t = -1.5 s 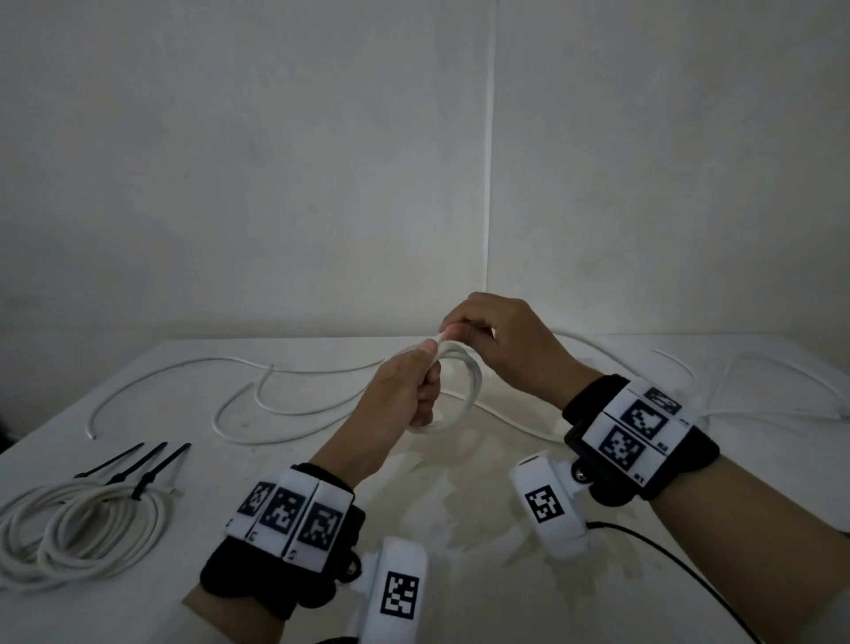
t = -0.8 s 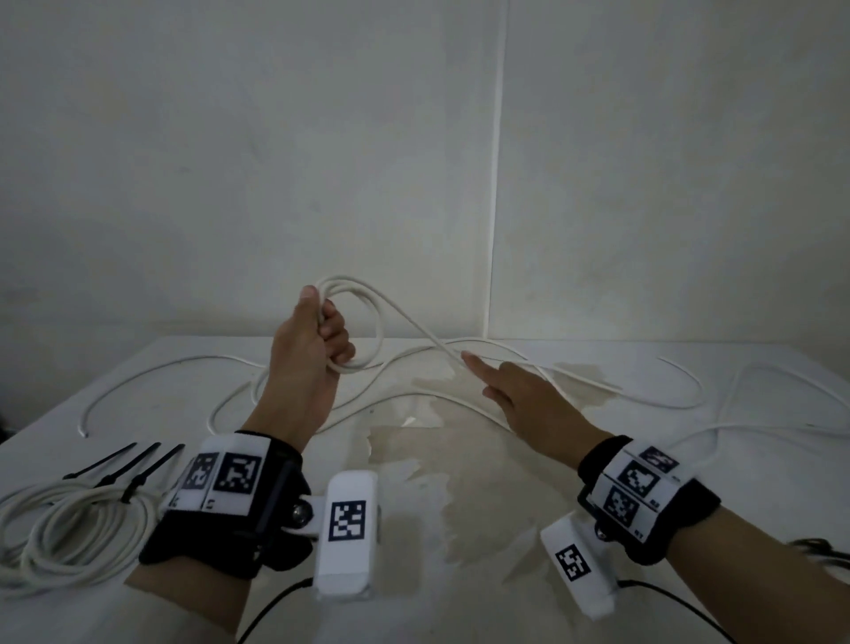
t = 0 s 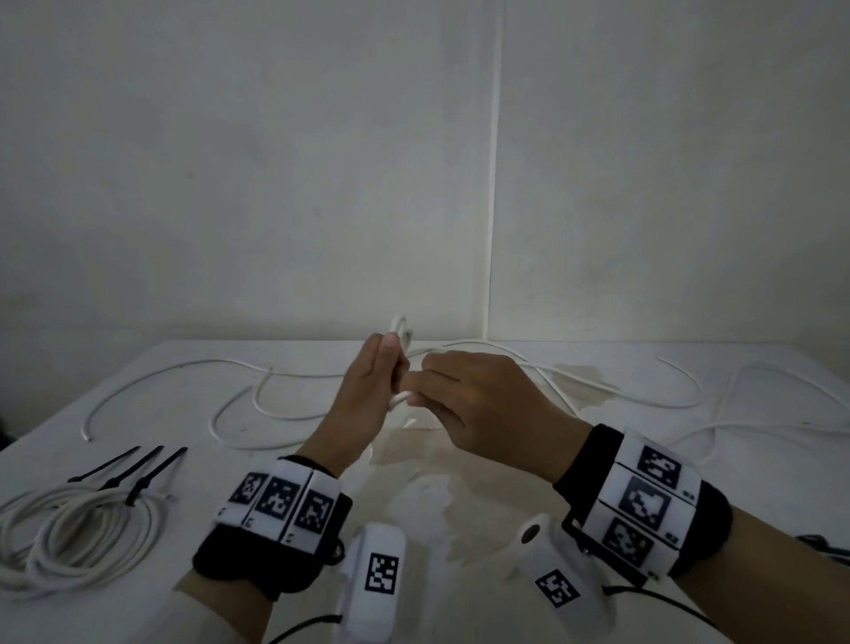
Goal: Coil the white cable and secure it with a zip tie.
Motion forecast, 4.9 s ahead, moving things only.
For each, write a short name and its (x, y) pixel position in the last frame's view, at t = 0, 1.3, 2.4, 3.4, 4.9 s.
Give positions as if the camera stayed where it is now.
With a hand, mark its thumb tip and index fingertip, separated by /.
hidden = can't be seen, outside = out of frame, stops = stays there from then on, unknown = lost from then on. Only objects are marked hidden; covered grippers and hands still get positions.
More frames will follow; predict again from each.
white cable: (401, 356) (479, 405) (459, 358) (475, 374) (484, 389)
left hand: (391, 332)/(403, 368) (469, 341)/(454, 388) (420, 308)/(424, 358) (436, 318)/(441, 372) (456, 328)/(446, 376)
right hand: (408, 381)/(409, 388) (484, 316)/(483, 330) (476, 325)/(483, 353) (487, 317)/(474, 327) (512, 337)/(507, 350)

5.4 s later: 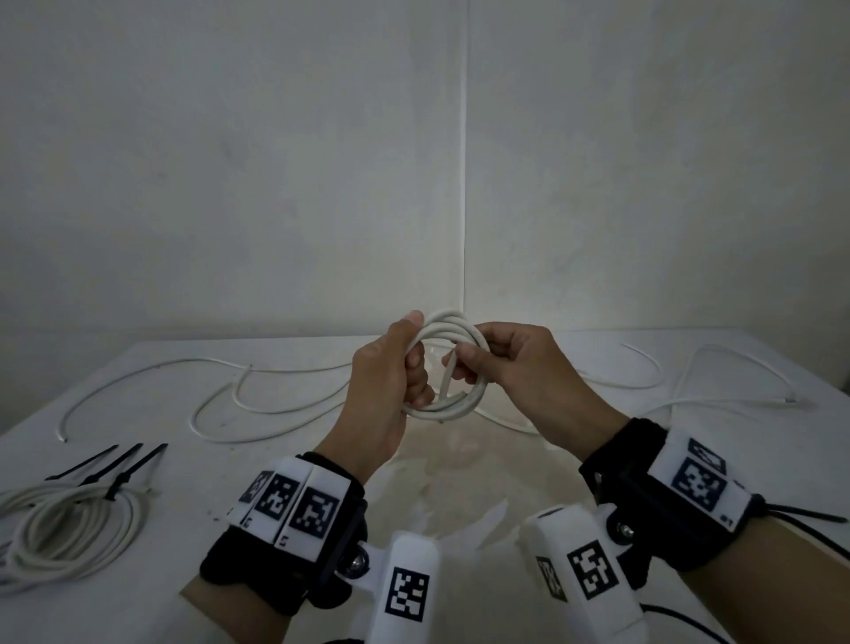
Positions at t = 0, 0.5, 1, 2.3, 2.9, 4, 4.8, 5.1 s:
white cable: (444, 367) (441, 382) (454, 373) (446, 387) (451, 393) (494, 405) (501, 419) (514, 424)
left hand: (415, 313)/(409, 358) (411, 328)/(406, 369) (424, 327)/(433, 368) (402, 354)/(440, 385) (427, 341)/(416, 384) (475, 358)/(468, 396) (481, 376)/(474, 404) (495, 377)/(483, 406)
right hand: (455, 346)/(446, 343) (449, 369)/(429, 362) (470, 295)/(451, 348) (467, 335)/(466, 355) (475, 339)/(439, 352) (509, 370)/(488, 367) (517, 390)/(496, 384) (550, 376)/(540, 375)

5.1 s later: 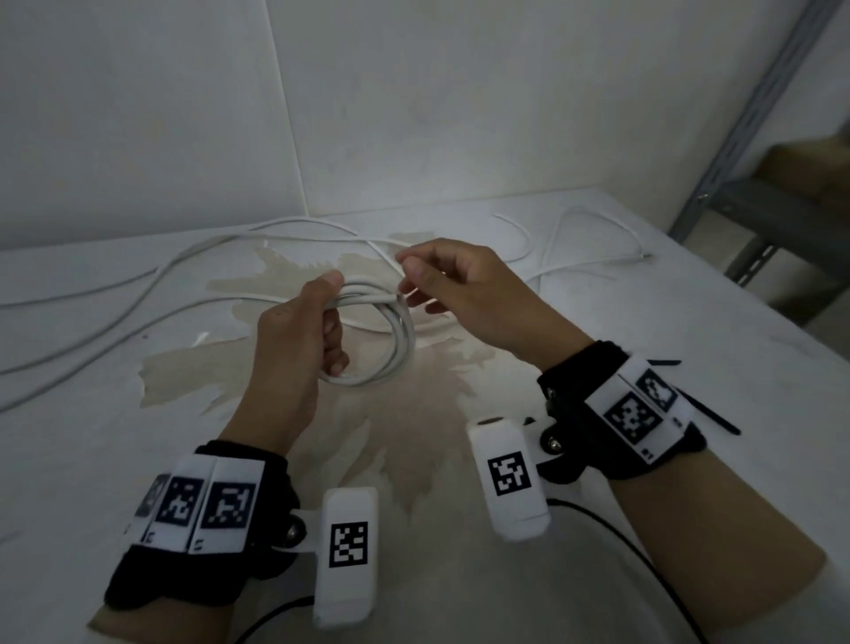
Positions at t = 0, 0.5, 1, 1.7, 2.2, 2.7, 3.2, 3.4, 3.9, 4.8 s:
white cable: (365, 332) (377, 333) (383, 335) (312, 312) (309, 303) (304, 301) (312, 304) (304, 298) (310, 306) (313, 304)
black zip tie: hidden (650, 395) (652, 387) (391, 337) (347, 314) (343, 314) (343, 319) (291, 271) (292, 250) (306, 270)
left hand: (334, 272)/(316, 316) (346, 268)/(329, 312) (354, 272)/(342, 318) (270, 249)/(269, 308) (267, 251)/(273, 306) (262, 241)/(301, 239) (268, 250)/(307, 238) (248, 244)/(285, 234) (259, 244)/(294, 241) (255, 219)/(301, 242)
right hand: (406, 261)/(394, 261) (623, 377)/(631, 379) (648, 382)/(649, 385) (364, 305)/(348, 296) (321, 280)/(361, 274) (314, 270)/(359, 274) (302, 276)/(355, 285) (314, 294)/(321, 286) (294, 261)/(287, 273) (297, 258)/(320, 300)

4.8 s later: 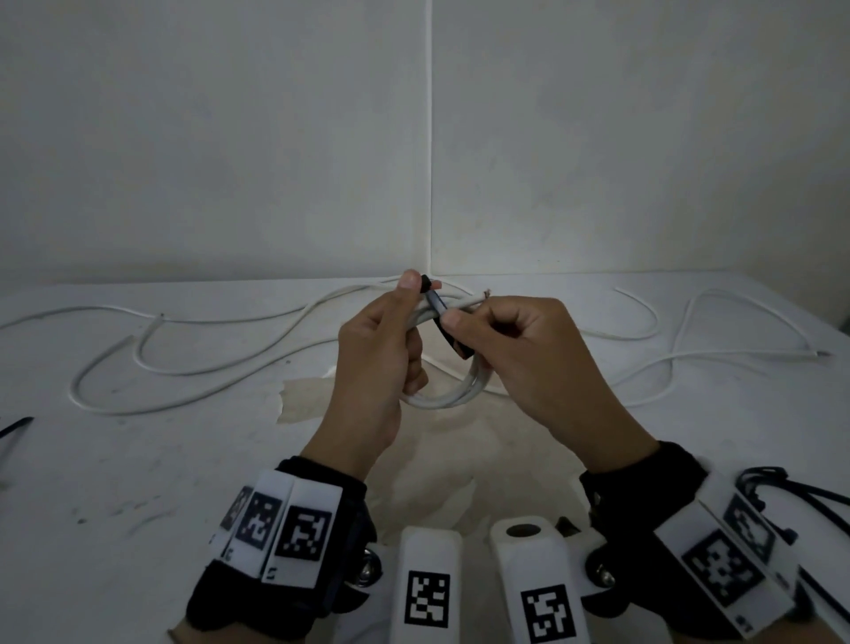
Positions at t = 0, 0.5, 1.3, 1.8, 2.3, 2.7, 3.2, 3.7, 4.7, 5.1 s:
white cable: (446, 355) (449, 355) (443, 347) (442, 344) (451, 356) (477, 385) (484, 385) (504, 394) (459, 341) (466, 330)
black zip tie: (448, 323) (455, 325) (432, 303) (426, 292) (437, 279) (490, 311) (509, 274) (537, 273) (444, 242) (440, 235)
left hand: (412, 274)/(445, 297) (420, 275)/(456, 289) (415, 271)/(445, 296) (412, 273)/(445, 285) (437, 281)/(460, 290) (498, 321)/(513, 329) (497, 301)/(517, 350) (523, 320)/(543, 334) (435, 253)/(443, 306) (437, 240)/(446, 293)
right hand: (444, 311)/(457, 351) (450, 307)/(458, 347) (437, 324)/(435, 336) (438, 317)/(439, 323) (449, 299)/(460, 324) (482, 284)/(474, 291) (478, 278)/(488, 284) (509, 261)/(519, 276) (469, 306)/(449, 297) (475, 274)/(465, 277)

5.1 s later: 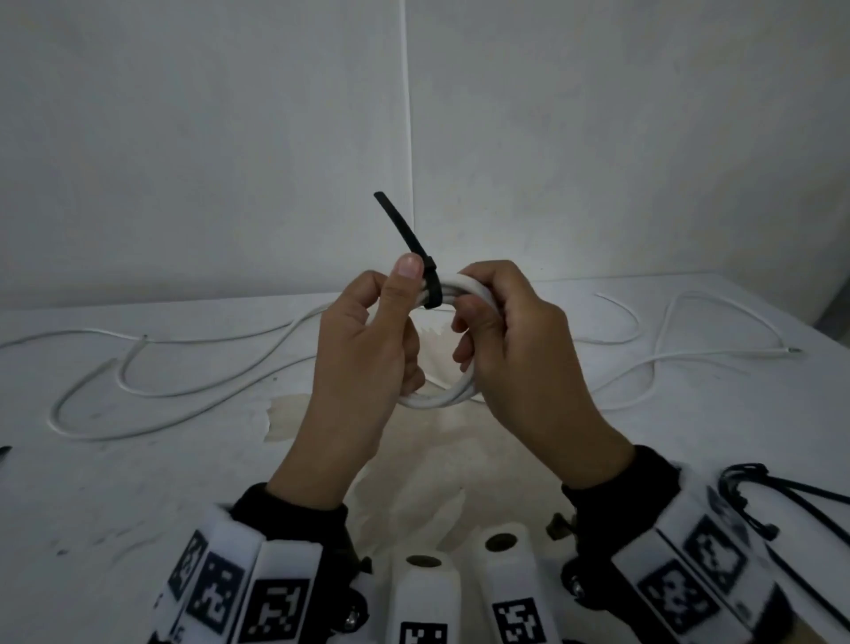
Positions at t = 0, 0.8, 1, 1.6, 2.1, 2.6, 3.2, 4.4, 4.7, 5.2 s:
white cable: (446, 341) (351, 390) (309, 411) (278, 478) (273, 482) (134, 485) (4, 539) outside stops
black zip tie: (417, 250) (341, 262) (321, 256) (312, 276) (279, 318) (150, 361) (28, 430) outside outside outside
left hand: (414, 255)/(425, 306) (361, 318)/(371, 340) (348, 324)/(363, 331) (318, 334)/(336, 399) (303, 342)/(312, 409) (131, 427)/(153, 406) outside outside (135, 409)/(140, 395) (167, 390)/(186, 384)
right hand: (453, 287)/(443, 289) (395, 338)/(361, 345) (338, 289)/(311, 310) (299, 299)/(312, 326) (287, 306)/(280, 351) (184, 347)/(186, 419) outside/(100, 400) (268, 420)/(302, 385) (319, 403)/(346, 365) (334, 370)/(352, 339)

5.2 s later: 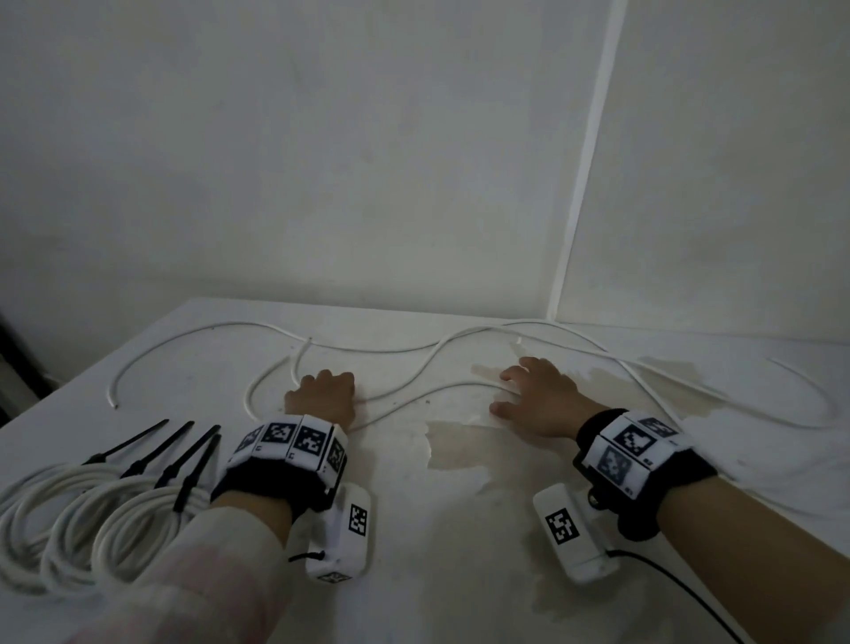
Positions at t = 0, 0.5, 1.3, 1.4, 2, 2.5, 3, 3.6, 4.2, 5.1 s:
white cable: (531, 321) (440, 354) (517, 357) (521, 337) (581, 325) (564, 364) (534, 387) (577, 431) (594, 408) (618, 399)
left hand: (339, 395)/(348, 390) (405, 340)/(413, 342) (379, 344)/(372, 353) (351, 337)/(342, 355) (376, 362)/(363, 408) (425, 323)/(451, 307) (505, 336)/(513, 376) (561, 362)/(577, 407) (565, 333)/(590, 379) (524, 361)/(566, 380)
right hand: (488, 403)/(500, 371) (452, 367)/(449, 364) (582, 364)/(594, 385) (615, 355)/(627, 376) (710, 343)/(673, 322) (618, 396)/(603, 390) (547, 379)/(545, 383) (605, 333)/(597, 363) (616, 340)/(595, 362) (646, 336)/(645, 360)

